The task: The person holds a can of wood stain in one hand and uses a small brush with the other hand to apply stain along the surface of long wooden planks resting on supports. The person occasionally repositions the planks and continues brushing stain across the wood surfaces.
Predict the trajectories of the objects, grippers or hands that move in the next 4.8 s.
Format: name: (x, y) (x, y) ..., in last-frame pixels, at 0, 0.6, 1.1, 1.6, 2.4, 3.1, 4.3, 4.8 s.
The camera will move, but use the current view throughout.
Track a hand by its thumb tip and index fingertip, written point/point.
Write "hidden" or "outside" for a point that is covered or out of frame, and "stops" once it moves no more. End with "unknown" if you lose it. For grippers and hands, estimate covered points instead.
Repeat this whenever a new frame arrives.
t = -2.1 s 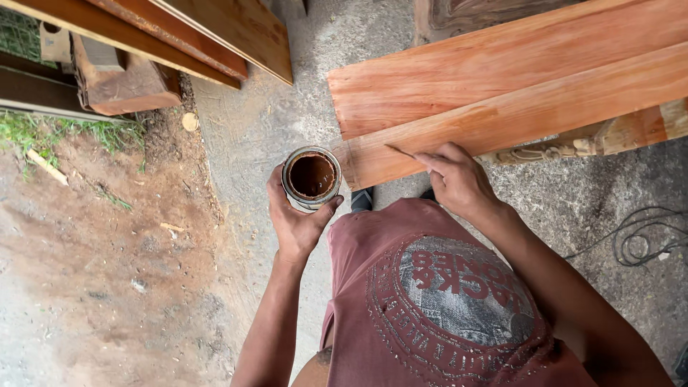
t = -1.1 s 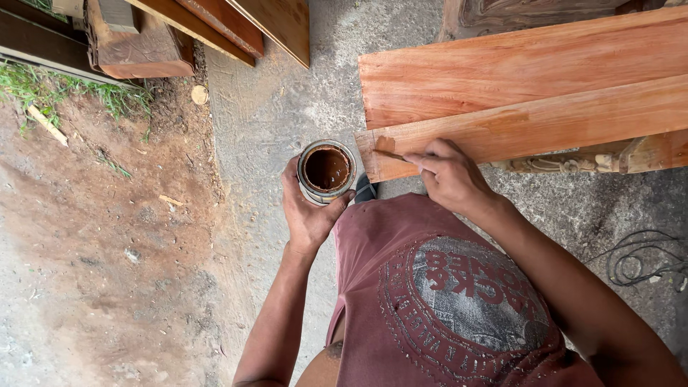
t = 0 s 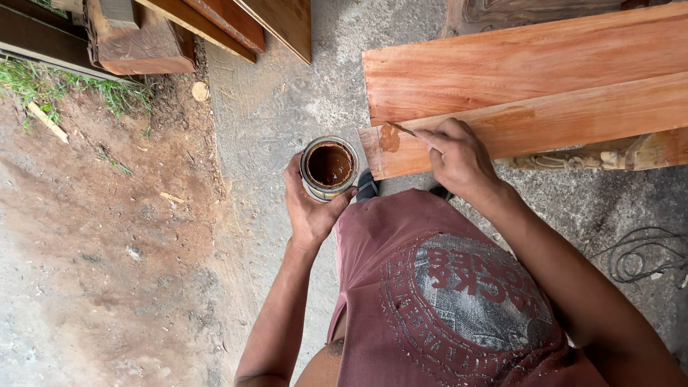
small flat metal stain applicator: (410, 132) (417, 145) (445, 143) (429, 152) (449, 155) (413, 186) (458, 136) (486, 144)
right hand: (430, 147)/(414, 132) (440, 162)/(425, 145) (462, 160)/(448, 143) (446, 170)/(436, 153) (458, 175)/(451, 155) (434, 199)/(414, 184) (464, 161)/(460, 135) (493, 169)/(485, 139)

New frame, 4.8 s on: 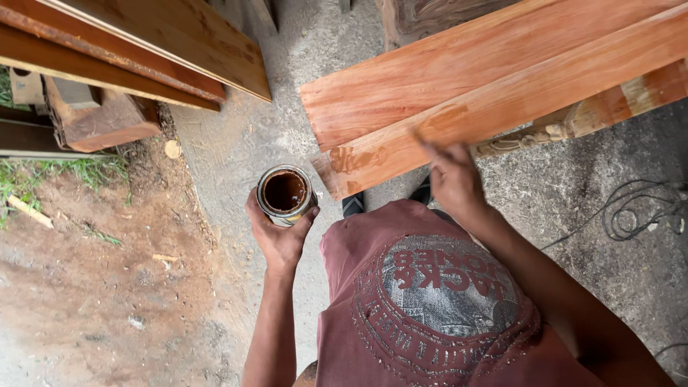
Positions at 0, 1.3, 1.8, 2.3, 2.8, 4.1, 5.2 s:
open yellow can of wood stain: (285, 195) (370, 174) (539, 182) (656, 140) outside outside outside
small flat metal stain applicator: (426, 144) (497, 180) (580, 192) (680, 195) outside outside outside
narrow long wooden plank: (511, 102) (511, 102) (511, 102) (511, 102) (511, 102) (511, 102) (596, 50)
left hand: (315, 210)/(263, 185) (386, 199)/(340, 154) (536, 206)/(508, 158) (625, 167)/(622, 111) outside outside outside
right hand: (439, 165)/(423, 140) (508, 204)/(507, 187) (587, 210)/(585, 196) (683, 213)/(681, 199) outside outside outside

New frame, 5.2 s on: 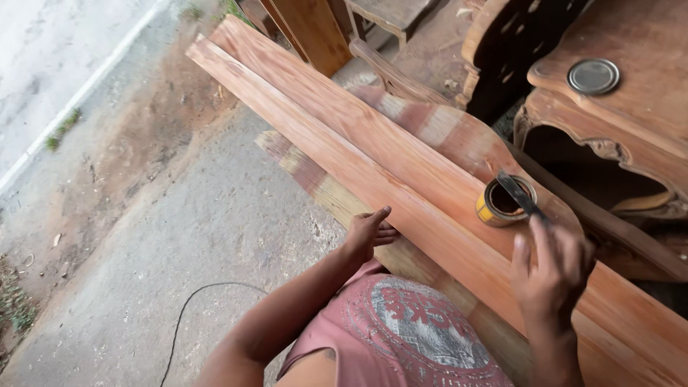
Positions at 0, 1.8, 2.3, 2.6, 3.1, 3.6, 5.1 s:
narrow long wooden plank: (435, 234) (376, 144) (258, 127) (195, 117) (119, 76) (62, 15) outside
left hand: (389, 204)/(393, 215) (246, 169)/(258, 161) (116, 183)/(127, 172) (81, 158)/(90, 150) (8, 96)/(5, 91) outside outside
right hand: (520, 240)/(535, 224) (423, 186)/(445, 126) (289, 134)/(259, 73) (211, 107)/(141, 54) (115, 60)/outside (60, 7)/outside outside

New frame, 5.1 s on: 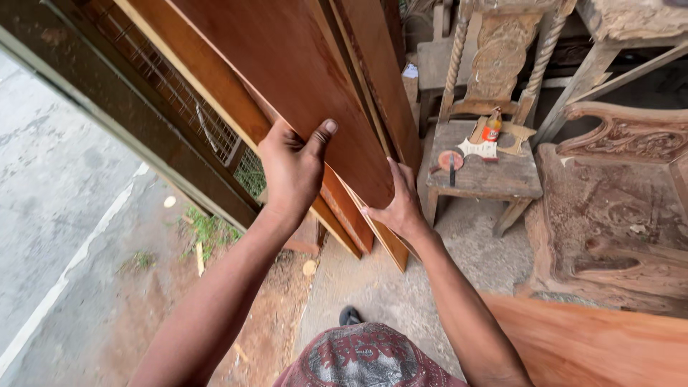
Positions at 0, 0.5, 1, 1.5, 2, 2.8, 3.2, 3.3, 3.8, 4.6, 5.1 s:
narrow long wooden plank: (296, 70) (311, 36) (285, 0) (277, 2) (292, 23) (292, 4) (284, 28) (282, 31) (376, 164) stops
left hand: (330, 122)/(323, 116) (335, 74)/(330, 68) (323, 42)/(313, 47) (318, 56)/(291, 51) (309, 57)/(300, 55) (308, 52)/(312, 51) (318, 67)/(301, 57) (315, 76)/(294, 64) (310, 153)/(313, 157) (372, 274)/(381, 267) outside
right hand: (364, 211)/(391, 157) (359, 169)/(380, 122) (352, 141)/(364, 99) (341, 140)/(356, 97) (341, 141)/(363, 96) (359, 139)/(379, 113) (346, 141)/(358, 117) (347, 147)/(361, 123) (345, 154)/(346, 143) (419, 378)/(432, 372) outside

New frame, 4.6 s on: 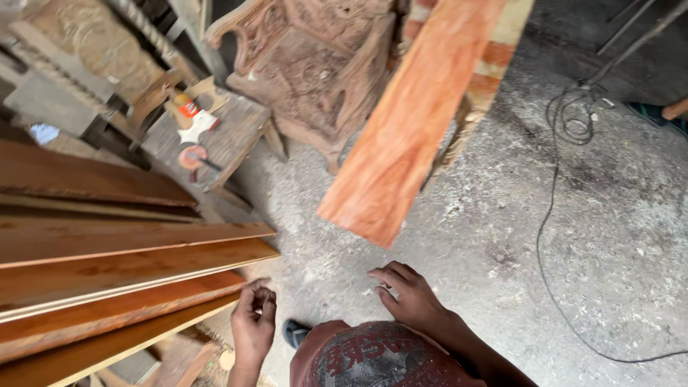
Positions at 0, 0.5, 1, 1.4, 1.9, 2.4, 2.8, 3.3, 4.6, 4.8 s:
wide long wooden plank: (428, 91) (428, 91) (428, 91) (428, 91) (428, 91) (428, 91) (468, 25) outside outside outside
left hand: (274, 299)/(271, 287) (467, 245)/(464, 227) (494, 162)/(495, 161) (528, 89)/(530, 86) (464, 49)/(458, 45) (453, 13)/(441, 3) outside outside outside outside
right hand: (380, 292)/(379, 278) (552, 283)/(551, 270) (641, 245)/(647, 233) (610, 157)/(614, 142) (603, 71)/(600, 65) outside outside outside outside outside

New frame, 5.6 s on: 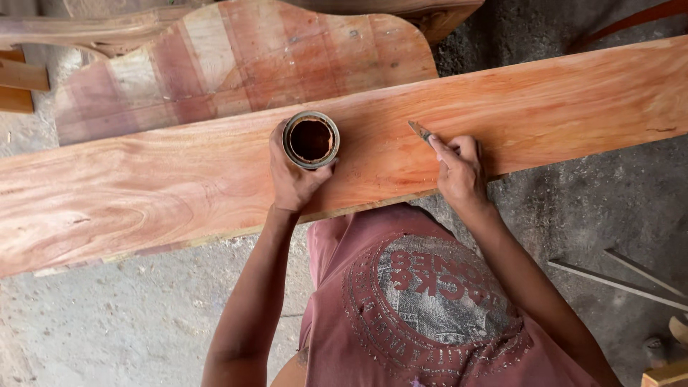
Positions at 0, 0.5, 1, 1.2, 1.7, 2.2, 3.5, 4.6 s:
open yellow can of wood stain: (311, 140) (312, 137) (314, 134) (314, 134) (348, 148) (347, 148) (305, 53) (332, 57)
small flat metal stain applicator: (426, 135) (417, 136) (432, 128) (419, 153) (378, 153) (379, 151) (438, 156) (405, 160)
left hand: (333, 161)/(283, 122) (335, 159)/(285, 119) (339, 156)/(286, 114) (340, 158)/(288, 110) (356, 169)/(333, 120) (355, 169)/(330, 121) (335, 68)/(273, 36) (357, 81)/(303, 44)
right hand: (442, 153)/(434, 137) (436, 155)/(427, 137) (442, 150)/(432, 135) (437, 159)/(427, 144) (406, 162)/(399, 141) (405, 150)/(399, 143) (450, 164)/(445, 151) (411, 184)/(410, 165)

